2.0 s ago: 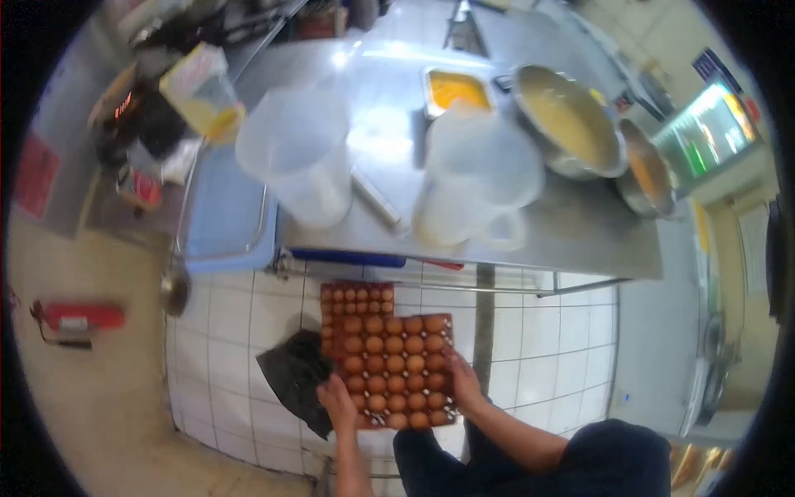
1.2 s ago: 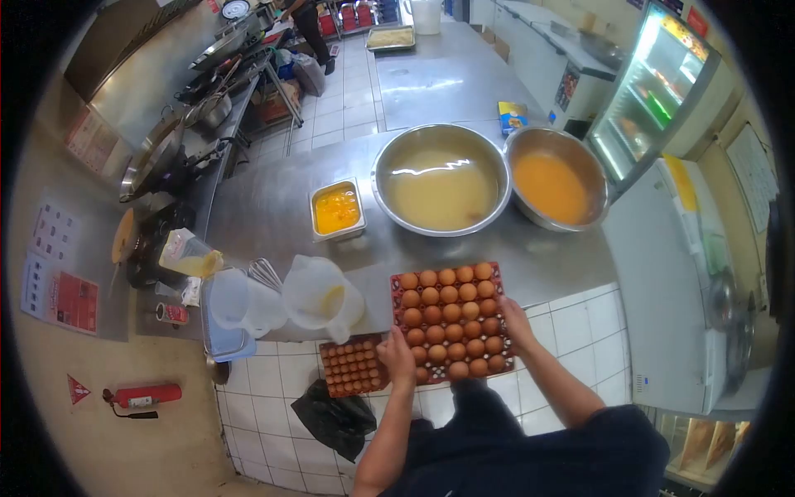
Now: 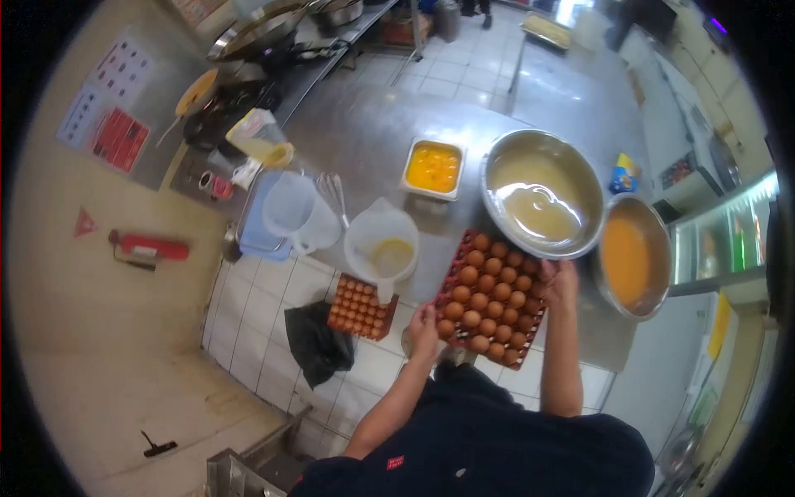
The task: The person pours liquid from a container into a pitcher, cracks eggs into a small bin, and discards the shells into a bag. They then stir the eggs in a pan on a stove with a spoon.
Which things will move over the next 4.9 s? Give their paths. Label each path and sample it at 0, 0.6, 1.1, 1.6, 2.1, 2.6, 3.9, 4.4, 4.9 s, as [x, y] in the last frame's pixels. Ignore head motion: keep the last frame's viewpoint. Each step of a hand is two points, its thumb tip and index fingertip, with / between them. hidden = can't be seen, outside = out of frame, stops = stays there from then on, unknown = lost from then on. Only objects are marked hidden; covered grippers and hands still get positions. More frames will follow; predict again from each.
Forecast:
red tray of brown eggs: [493, 298] [514, 278] [507, 277] stops
small square steel container: [434, 169] [434, 169] [434, 169] [433, 168] [432, 150] [441, 126] [432, 136] [415, 132] [388, 147]
clear plastic pitcher with egg residue: [381, 247] [381, 247] [381, 247] [381, 247] [392, 227] [396, 208] [398, 203] [400, 199] [400, 195]
left hand: [427, 308]/[431, 305] [451, 277]/[449, 278] [431, 307]/[418, 301] [406, 298]/[390, 291] [403, 285]/[395, 280] [411, 263]/[400, 254] [411, 257]/[400, 248] [411, 251]/[401, 244] [408, 239]/[399, 229]
right hand: [564, 255]/[558, 252] [583, 233]/[576, 232] [526, 259]/[522, 256] [452, 180]/[453, 183] [453, 169]/[452, 170] [474, 145]/[472, 145] [465, 148]/[461, 146] [450, 144]/[452, 142] [439, 172]/[436, 166]

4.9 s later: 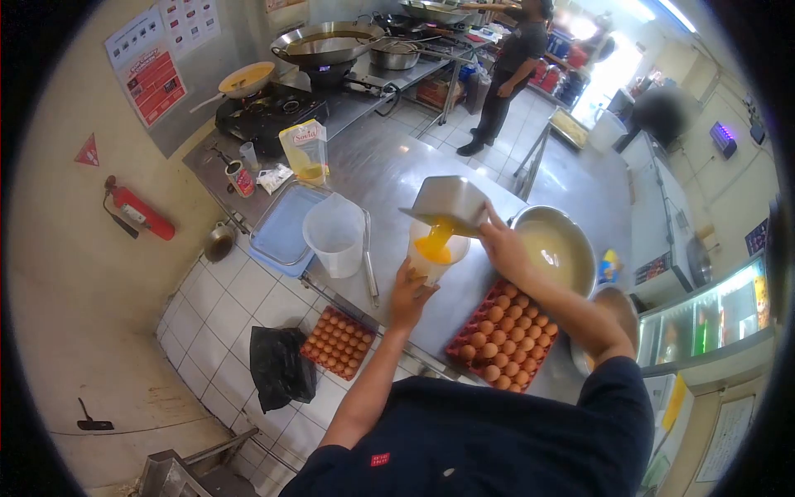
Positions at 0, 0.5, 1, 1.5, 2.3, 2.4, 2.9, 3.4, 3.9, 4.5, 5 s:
small square steel container: [448, 205] [461, 199] [509, 229] [432, 305] [423, 302] stops
clear plastic pitcher with egg residue: [436, 248] [436, 241] [438, 222] stops
brown egg: hidden hidden hidden hidden [470, 352] [470, 352] [447, 317] [385, 349] hidden hidden hidden
brown egg: hidden hidden hidden hidden [493, 349] [492, 349] [489, 321] [438, 332] hidden hidden hidden
left hand: [438, 289]/[430, 278] [435, 280]/[430, 270] [420, 254]/[416, 245] [394, 296]/[395, 290] [469, 365]/[472, 344] [471, 365]/[472, 345] [445, 312]/[450, 307] [376, 344]/[387, 335] [296, 381]/[292, 386] [282, 382]/[278, 381] [221, 386]/[229, 372]
right hand: [487, 238]/[487, 232] [489, 235]/[492, 229] [518, 256]/[515, 253] [447, 327]/[445, 331] [488, 359]/[496, 341] [487, 358]/[494, 342] [489, 326]/[491, 311] [435, 316]/[427, 320] [344, 394]/[347, 397] [304, 372]/[308, 378] [345, 336]/[336, 338]

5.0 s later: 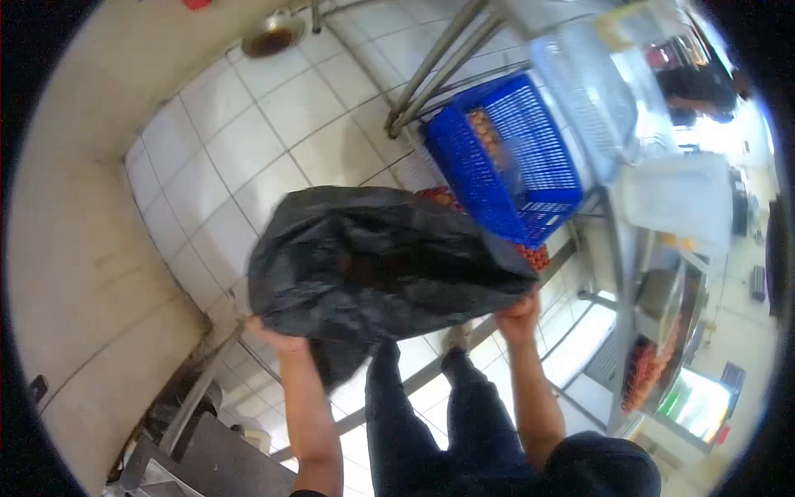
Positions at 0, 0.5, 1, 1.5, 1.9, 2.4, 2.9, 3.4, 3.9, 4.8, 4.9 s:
black plastic bag: [379, 271] [464, 230] [491, 241] [460, 239] [461, 258] [458, 245] [464, 249] stops
brown egg: hidden hidden [480, 310] [388, 283] [404, 319] [410, 310] [555, 341] [679, 356] [683, 316] [695, 315] [699, 315]
left hand: [246, 315]/[263, 278] [436, 268]/[421, 264] [488, 301]/[480, 304] [409, 278]/[396, 283] [423, 315]/[412, 316] [429, 301]/[416, 306] [408, 309]/[400, 312] [686, 346]/[682, 340] [691, 315]/[682, 306] [700, 324]/[693, 314] [703, 326]/[696, 316]
right hand: [531, 280]/[514, 277] [497, 320]/[491, 326] [519, 292]/[544, 263] [531, 259]/[528, 258] [461, 237]/[462, 235] [476, 263]/[473, 272] [533, 308]/[521, 308] [690, 360]/[681, 354] [696, 326]/[690, 315] [707, 331]/[697, 318] [706, 331]/[697, 316]

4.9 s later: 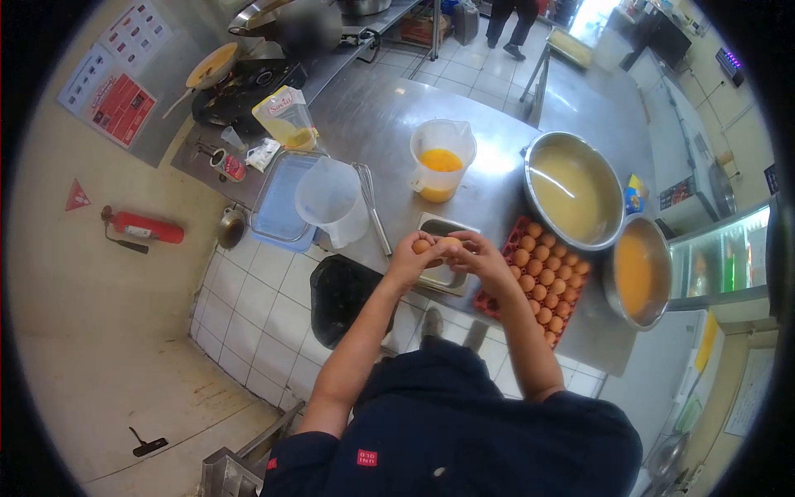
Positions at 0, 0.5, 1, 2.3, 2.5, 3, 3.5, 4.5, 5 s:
brown egg: [422, 246] [428, 249] [425, 245] hidden hidden [354, 307] [444, 254] hidden hidden
brown egg: [447, 246] [446, 250] [444, 246] [377, 268] [347, 295] hidden hidden hidden hidden
left hand: [445, 246]/[435, 245] [448, 259]/[433, 248] [445, 253]/[430, 244] [365, 273]/[369, 273] [339, 295]/[342, 298] [339, 293]/[352, 294] [436, 238]/[442, 237] [460, 250]/[456, 240] [398, 229]/[374, 206]
right hand: [454, 246]/[451, 239] [450, 254]/[443, 242] [447, 250]/[440, 239] [494, 272]/[499, 262] [499, 294]/[501, 280] [501, 279]/[507, 267] [487, 238]/[483, 233] [446, 248]/[442, 241] [263, 350]/[252, 342]

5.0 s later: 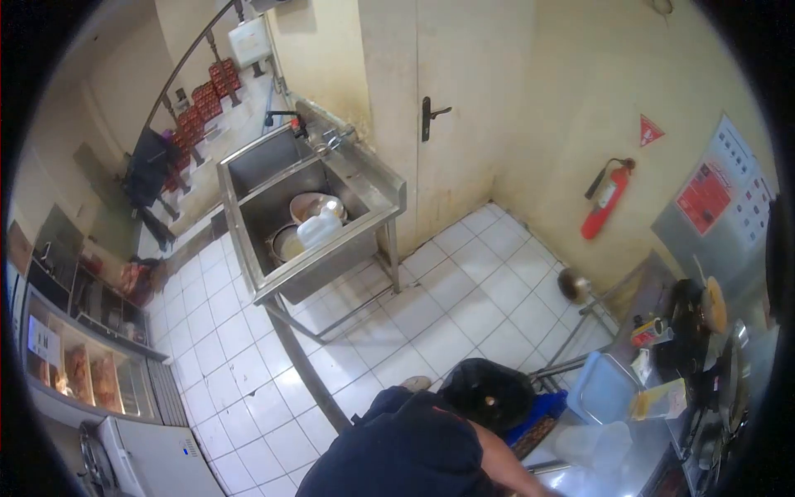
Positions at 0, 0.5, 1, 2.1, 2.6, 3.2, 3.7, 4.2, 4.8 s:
brown egg: hidden hidden outside outside [551, 496] hidden hidden hidden hidden
left hand: [559, 495]/[581, 479] outside outside outside outside [519, 447]/[535, 442] outside stops
right hand: [567, 408]/[574, 399] outside outside outside outside outside outside outside outside

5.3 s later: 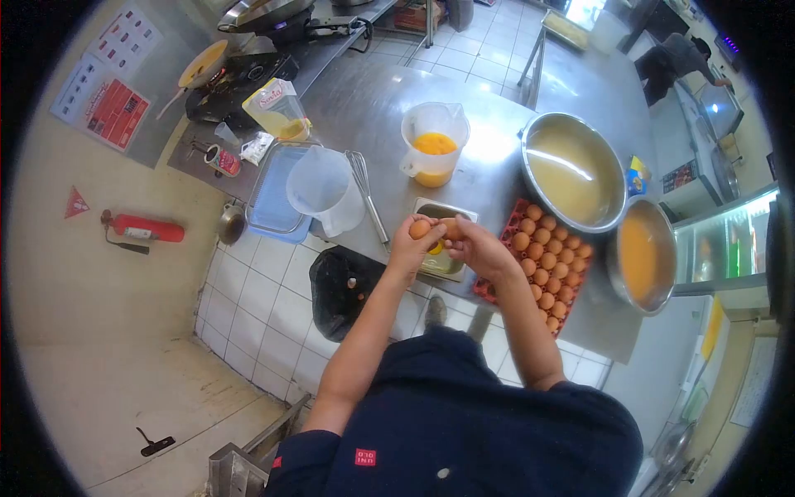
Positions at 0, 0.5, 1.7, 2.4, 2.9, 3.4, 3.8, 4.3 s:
brown egg: [450, 229] [442, 227] [442, 233] [441, 230] [444, 231] [425, 225] [362, 233] [333, 289]
left hand: [442, 225]/[432, 222] [442, 234]/[430, 224] [447, 241]/[431, 229] [442, 237]/[430, 224] [432, 245]/[432, 231] [425, 226]/[419, 221] [346, 239]/[355, 229] [319, 292]/[323, 298]
right hand: [458, 217]/[444, 222] [445, 234]/[441, 219] [447, 239]/[439, 221] [447, 238]/[438, 221] [453, 241]/[439, 229] [440, 229]/[445, 216] [507, 238]/[509, 233] [520, 244]/[520, 231]

